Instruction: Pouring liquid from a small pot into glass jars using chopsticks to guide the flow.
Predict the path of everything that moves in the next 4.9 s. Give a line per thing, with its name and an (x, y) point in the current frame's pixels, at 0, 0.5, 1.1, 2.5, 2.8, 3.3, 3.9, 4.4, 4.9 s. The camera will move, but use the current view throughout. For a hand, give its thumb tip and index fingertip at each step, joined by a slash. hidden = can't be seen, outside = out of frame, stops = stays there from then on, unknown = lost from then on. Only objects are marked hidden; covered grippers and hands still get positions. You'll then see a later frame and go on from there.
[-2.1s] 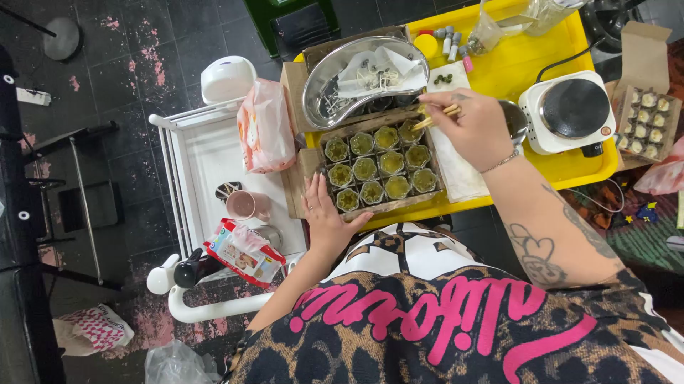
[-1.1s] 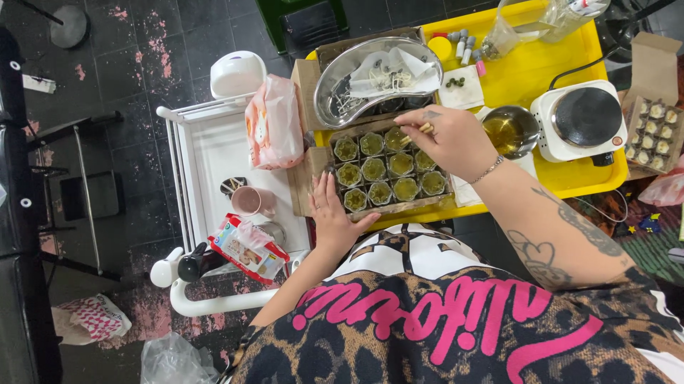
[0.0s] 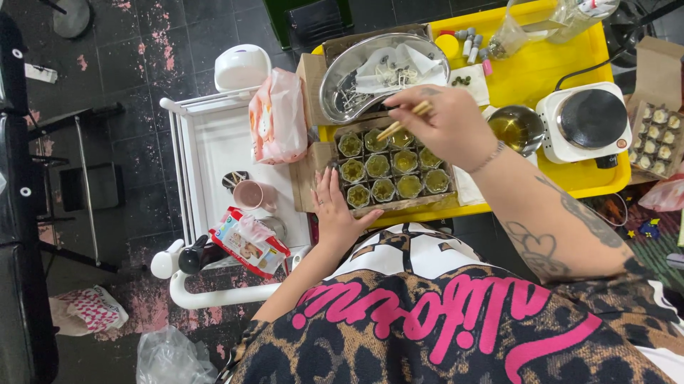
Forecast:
pair of wooden chopsticks: (404, 121) (382, 107) (394, 110) (391, 134) (417, 130) (392, 141) (376, 171) (390, 166) (408, 165)
right hand: (396, 115)/(392, 104) (367, 95)/(364, 88) (378, 98)/(377, 93) (382, 132)/(376, 124) (413, 121)/(410, 111) (374, 146)/(366, 136) (364, 180)/(355, 174) (374, 177)/(367, 170) (398, 175)/(385, 170)

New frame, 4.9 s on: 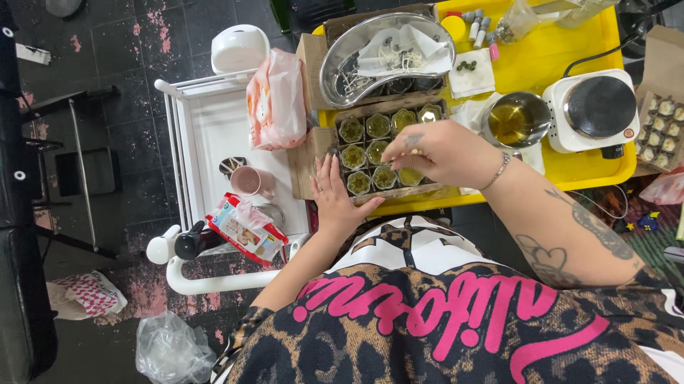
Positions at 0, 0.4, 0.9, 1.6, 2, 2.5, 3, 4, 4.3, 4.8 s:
pair of wooden chopsticks: (411, 153) (421, 166) (383, 163) (379, 157) (383, 184) (395, 208) (404, 197) (402, 174) (403, 170) (382, 192)
right hand: (401, 163)/(387, 158) (420, 168)/(413, 158) (368, 178)/(362, 169) (363, 169)/(357, 161) (377, 197)/(361, 192) (394, 212)/(369, 214) (401, 205)/(377, 203) (396, 181)/(381, 169) (401, 176)/(387, 161) (365, 204)/(354, 199)

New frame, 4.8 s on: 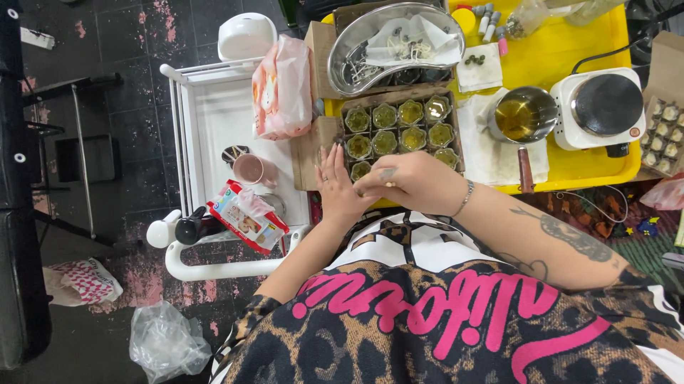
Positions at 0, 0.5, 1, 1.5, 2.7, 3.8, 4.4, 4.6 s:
pair of wooden chopsticks: (389, 185) (395, 175) (441, 175) (504, 188) (505, 175) (486, 164) (528, 114) (549, 108)
small steel pot with brown handle: (524, 115) (524, 115) (524, 115) (524, 115) (524, 115) (524, 115) (524, 115) (485, 125)
kidney-shaped steel tray of wicks: (392, 44) (392, 44) (392, 44) (398, 53) (357, 49) (326, 58) stops
left hand: (381, 190)/(338, 150) (386, 197)/(338, 150) (339, 169)/(320, 145) (341, 53)/(333, 34) (314, 84)/(312, 83) (344, 133)/(321, 116) (470, 187)/(453, 183) (466, 180)/(465, 188)
right hand: (371, 196)/(361, 191) (392, 185)/(381, 173) (452, 179)/(447, 169) (521, 194)/(520, 183) (525, 179)/(518, 170) (495, 165)/(490, 154) (576, 92)/(557, 86) (598, 89)/(583, 81)

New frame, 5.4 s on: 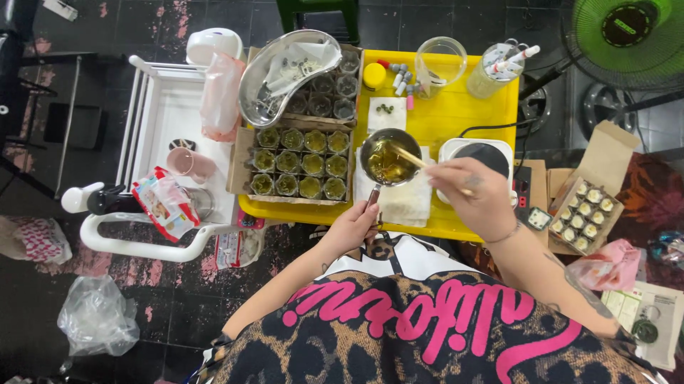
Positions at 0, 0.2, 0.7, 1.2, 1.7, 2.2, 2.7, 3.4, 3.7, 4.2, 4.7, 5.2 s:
pair of wooden chopsticks: (431, 170) (421, 191) (399, 180) (419, 186) (402, 199) (390, 185) (391, 119) (361, 104) (359, 102) (362, 104) (364, 104) (371, 104)
small steel pot with brown handle: (390, 157) (380, 155) (356, 163) (354, 164) (350, 166) (330, 152) (305, 113) (279, 101) (282, 103) (286, 99) (289, 100) (295, 100)
left hand: (377, 207)/(376, 219) (371, 205)/(372, 214) (357, 211)/(362, 217) (356, 211)/(357, 220) (355, 212)/(356, 220) (347, 200)/(350, 206) (335, 167)/(335, 178) (329, 153)/(334, 160) stops
right hand: (435, 183)/(431, 169) (428, 202)/(420, 190) (403, 194)/(399, 184) (425, 186)/(421, 177) (407, 210)/(401, 198) (393, 194)/(388, 183) (406, 123)/(406, 104) (376, 103)/(373, 83) (374, 97)/(370, 79) (376, 99)/(374, 81) (380, 99)/(378, 84) (389, 99)/(385, 81)

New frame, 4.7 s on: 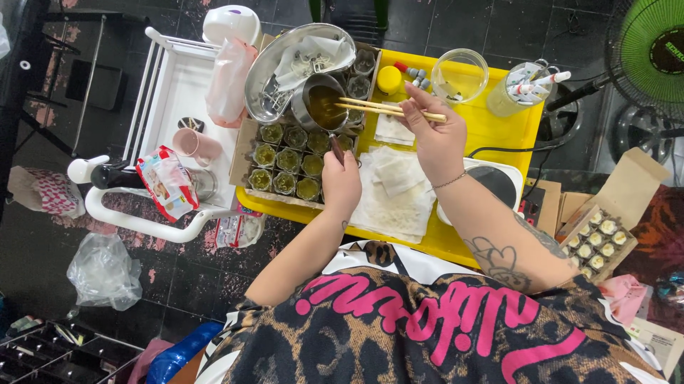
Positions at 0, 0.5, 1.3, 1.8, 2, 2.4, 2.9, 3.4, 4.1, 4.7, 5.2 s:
pair of wooden chopsticks: (390, 110) (402, 111) (402, 97) (391, 114) (382, 147) hidden (408, 231) (418, 197) (417, 142) (416, 134) (426, 134)
small steel pot with brown handle: (323, 102) (325, 103) (324, 98) (323, 105) (333, 122) (374, 158) (383, 172) (357, 173) (347, 173) stops
left hand: (349, 152)/(346, 158) (350, 151)/(348, 156) (350, 141)/(353, 147) (343, 160)/(344, 166) (341, 183)/(341, 190) (355, 213)/(358, 215) (355, 225)/(353, 228) (335, 228)/(337, 230) stops
right hand: (407, 106)/(406, 90) (416, 107)/(415, 89) (434, 92)/(432, 71) (432, 109)/(429, 88) (409, 146)/(409, 130) (401, 194)/(396, 176) (481, 185)/(476, 174) (471, 150)/(472, 140) (425, 112)/(423, 99) (421, 108)/(420, 92) (432, 106)/(436, 96)

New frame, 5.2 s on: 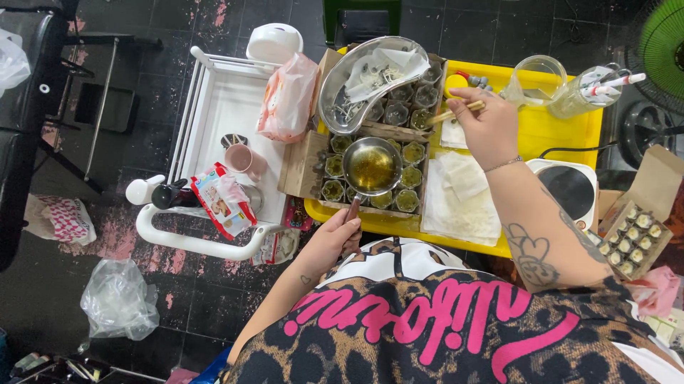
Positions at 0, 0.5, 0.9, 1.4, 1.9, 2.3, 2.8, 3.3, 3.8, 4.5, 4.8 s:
pair of wooden chopsticks: (455, 112) (457, 135) (423, 178) (414, 188) (428, 195) stops
small steel pot with brown handle: (372, 166) (363, 158) (348, 149) (353, 151) (351, 151) (336, 153) (316, 157) (315, 155) (332, 150) (391, 96) (380, 86)
kidney-shaped steel tray of wicks: (368, 79) (368, 79) (368, 79) (368, 79) (368, 79) (368, 79) (386, 84) (370, 91) (366, 88) (349, 88) (349, 88)
left hand: (358, 221)/(359, 222) (348, 215)/(351, 214) (337, 208)/(338, 210) (339, 208)/(341, 212) (337, 208)/(337, 215) (324, 214)/(326, 217) (308, 216)/(314, 217) (307, 214)/(314, 217) (317, 210)/(322, 213) (382, 156)/(380, 163) (383, 142)/(382, 149)
right hand: (450, 102)/(453, 93) (461, 139)/(464, 129) (431, 228)/(411, 219) (419, 236)/(399, 225) (442, 229)/(417, 214) (421, 157)/(426, 134) (386, 115)/(402, 104) (381, 130)/(387, 111) (390, 130)/(398, 114) (439, 247)/(405, 232) (423, 245)/(395, 239)

